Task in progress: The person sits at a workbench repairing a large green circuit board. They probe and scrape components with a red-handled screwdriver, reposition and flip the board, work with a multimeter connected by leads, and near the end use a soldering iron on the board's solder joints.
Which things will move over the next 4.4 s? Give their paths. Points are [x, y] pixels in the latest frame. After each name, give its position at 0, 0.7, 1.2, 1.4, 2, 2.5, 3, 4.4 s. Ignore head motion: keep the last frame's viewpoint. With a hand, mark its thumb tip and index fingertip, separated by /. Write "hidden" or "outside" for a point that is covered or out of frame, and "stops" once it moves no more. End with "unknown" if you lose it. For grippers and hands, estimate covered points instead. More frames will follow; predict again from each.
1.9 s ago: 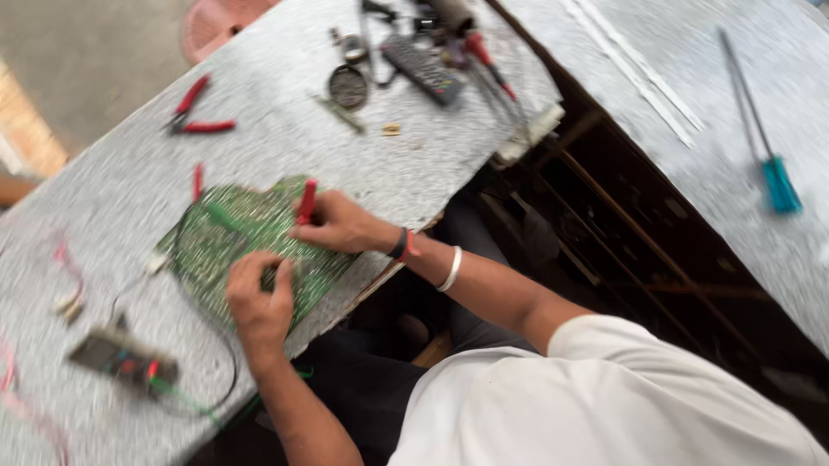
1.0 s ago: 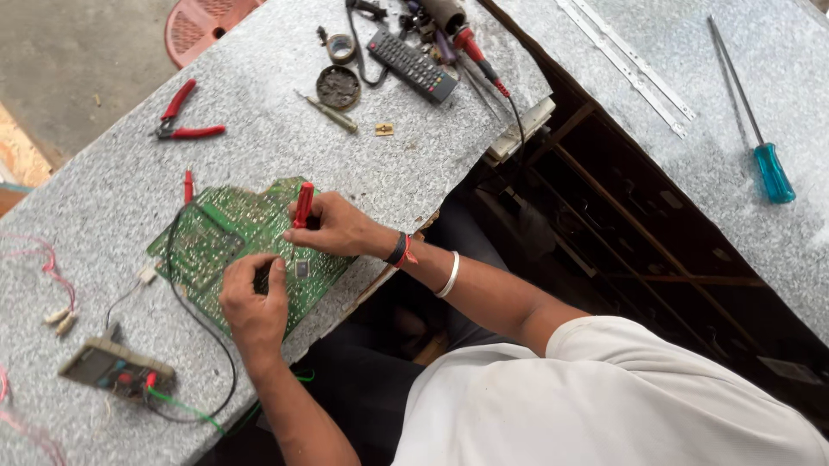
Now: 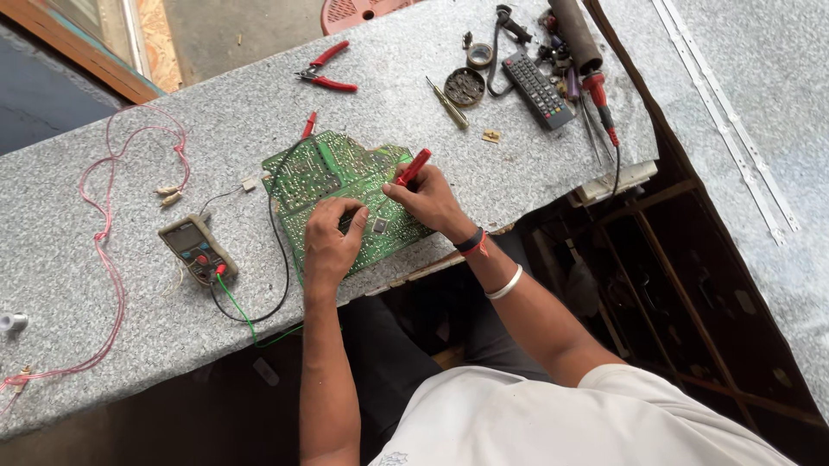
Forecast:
large green circuit board: [343, 205] [343, 205] [343, 205] [343, 205] [343, 205] [343, 205] [343, 205] [404, 169]
red-handled screwdriver: [409, 172] [414, 167] [440, 181] [455, 186] [464, 217] [474, 190] [454, 159] [434, 176]
left hand: [367, 208]/[360, 206] [359, 181]/[294, 157] [399, 191]/[343, 171] [408, 185]/[347, 162] [418, 209]/[354, 184] [423, 183]/[362, 161] [410, 174]/[361, 146] [366, 169]/[346, 161]
right hand: [379, 184]/[395, 194] [383, 178]/[402, 186] [411, 189]/[423, 197] [419, 187]/[419, 189] [430, 201]/[414, 206] [443, 180]/[429, 188] [427, 161]/[421, 165] [422, 190]/[417, 176]

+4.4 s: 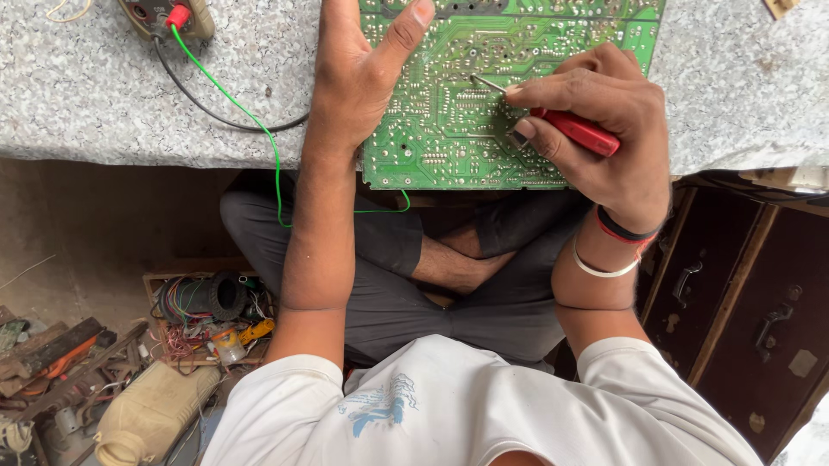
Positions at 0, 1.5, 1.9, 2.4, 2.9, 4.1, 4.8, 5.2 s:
large green circuit board: [499, 54] [483, 65] [475, 74] [476, 83] [502, 72] [509, 121] [507, 124] [509, 129]
red-handled screwdriver: [554, 119] [547, 138] [562, 137] [564, 153] [589, 151] [615, 164] [613, 167] [613, 170]
left hand: [424, 13]/outside [459, 47]/outside [465, 40]/outside [449, 34]/outside [450, 43]/outside [434, 63]/[442, 28] [430, 68]/[432, 45] [428, 72]/[430, 26]
right hand: [513, 131]/[521, 101] [520, 160]/[514, 132] [524, 158]/[520, 132] [521, 172]/[521, 140] [548, 156]/[547, 127] [586, 138]/[575, 128] [582, 139]/[567, 134] [592, 141]/[573, 134]

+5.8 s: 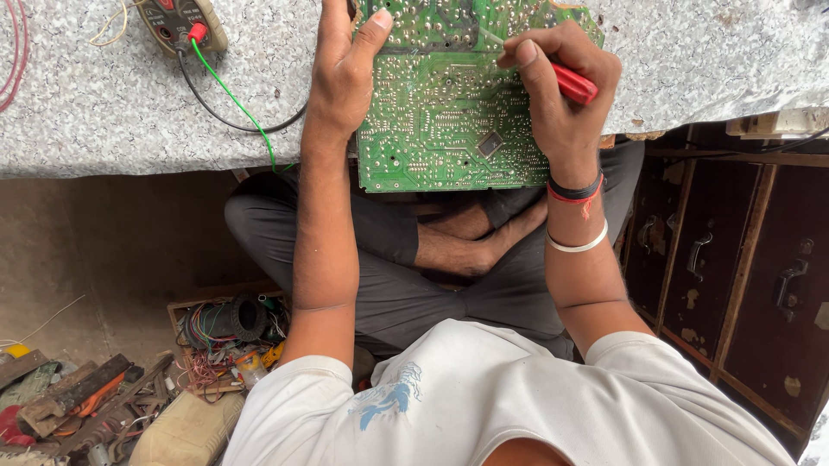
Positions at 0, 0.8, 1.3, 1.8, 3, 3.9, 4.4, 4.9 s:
red-handled screwdriver: [553, 74] [552, 74] [502, 99] [506, 94] [599, 72] [547, 84] [537, 93] [538, 92]
left hand: [383, 19]/outside [383, 21]/outside [377, 29]/outside [380, 26]/outside [389, 29]/[390, 1] [394, 30]/outside [394, 33]/outside [394, 28]/outside
right hand: [522, 45]/[511, 49] [516, 47]/[515, 28] [458, 89]/[475, 74] [466, 86]/[479, 66] [539, 51]/[573, 49] [514, 75]/[520, 64] [503, 84]/[504, 71] [506, 81]/[505, 71]

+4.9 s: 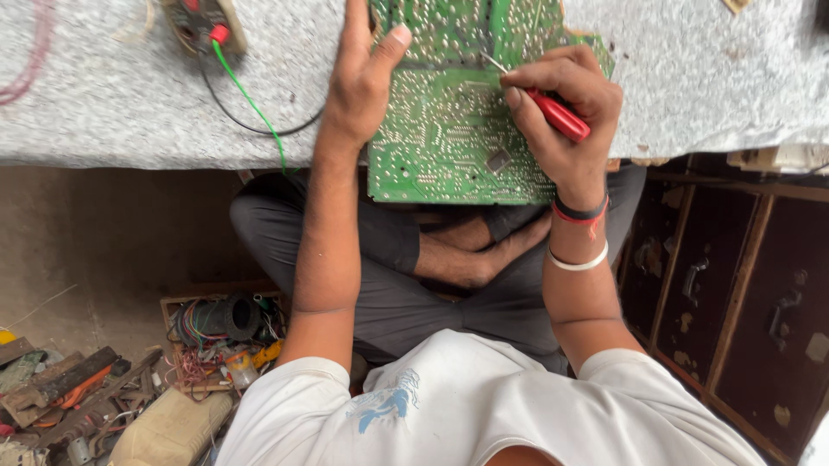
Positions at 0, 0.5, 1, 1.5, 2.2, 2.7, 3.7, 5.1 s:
red-handled screwdriver: [543, 104] [546, 75] [561, 80] [563, 81] [559, 84] [561, 82] [558, 87] [557, 90]
left hand: [402, 32]/outside [410, 11]/outside [407, 26]/outside [408, 31]/outside [407, 33]/outside stops
right hand: [511, 91]/[512, 80] [513, 68]/[510, 59] [522, 64]/[520, 56] [518, 66]/[520, 60] [515, 69]/[520, 65] [514, 74]/[520, 69] stops

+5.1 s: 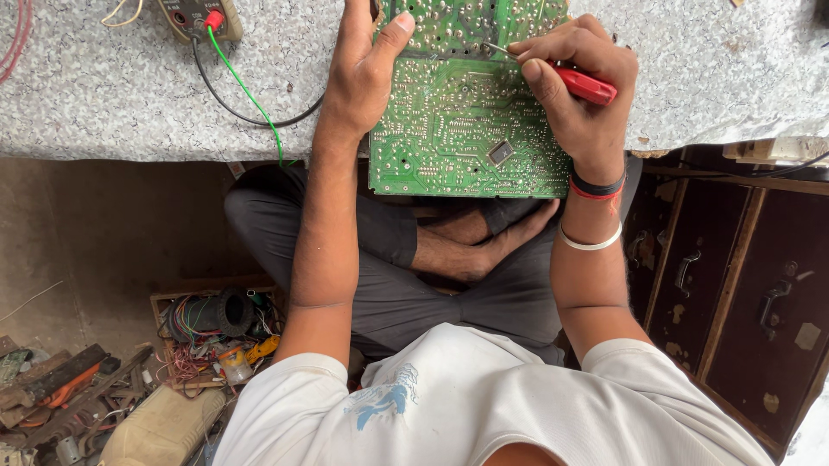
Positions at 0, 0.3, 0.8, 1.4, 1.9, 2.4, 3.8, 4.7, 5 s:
red-handled screwdriver: [563, 78] [568, 73] [574, 77] [577, 75] [572, 83] [570, 85] [613, 78] [561, 33] [548, 35]
left hand: [406, 22]/outside [406, 22]/outside [406, 23]/outside [404, 24]/outside [404, 26]/outside [404, 27]/outside [403, 27]/outside [409, 27]/[410, 19] [409, 27]/[410, 20]
right hand: [522, 61]/[527, 62] [523, 61]/[528, 60] [532, 57]/[532, 55] [534, 57]/[534, 61] [531, 59]/[533, 60] [526, 66]/[528, 60] [579, 67]/[559, 24] [506, 43]/[566, 53] [499, 42]/[556, 57]

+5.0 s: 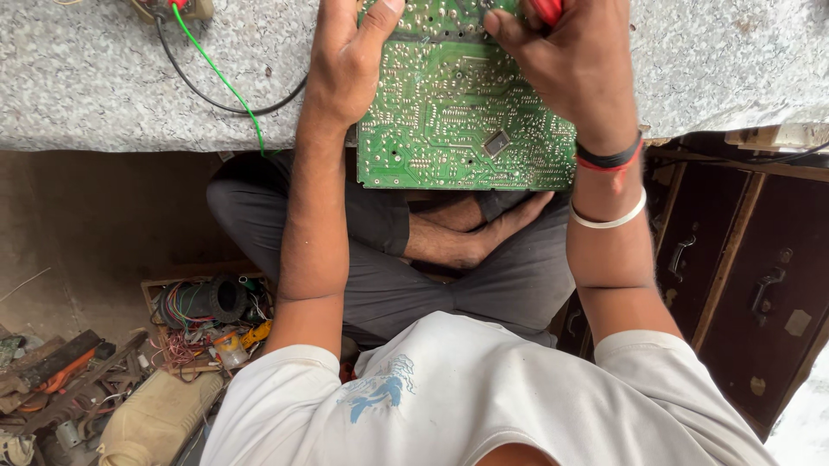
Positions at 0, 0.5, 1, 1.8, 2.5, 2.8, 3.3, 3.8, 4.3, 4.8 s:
red-handled screwdriver: [545, 9] [555, 1] [546, 3] [622, 24] [580, 59] [579, 61] [584, 60] [566, 68] [547, 81] [588, 62]
right hand: [492, 17]/[554, 33] [491, 14]/[551, 22] [498, 19]/[560, 42] outside/[605, 20] [544, 42]/[529, 43] [542, 40]/[527, 43] [546, 35]/[529, 44] [531, 65]/[522, 48] [498, 76]/[516, 69] [561, 36]/[539, 33]

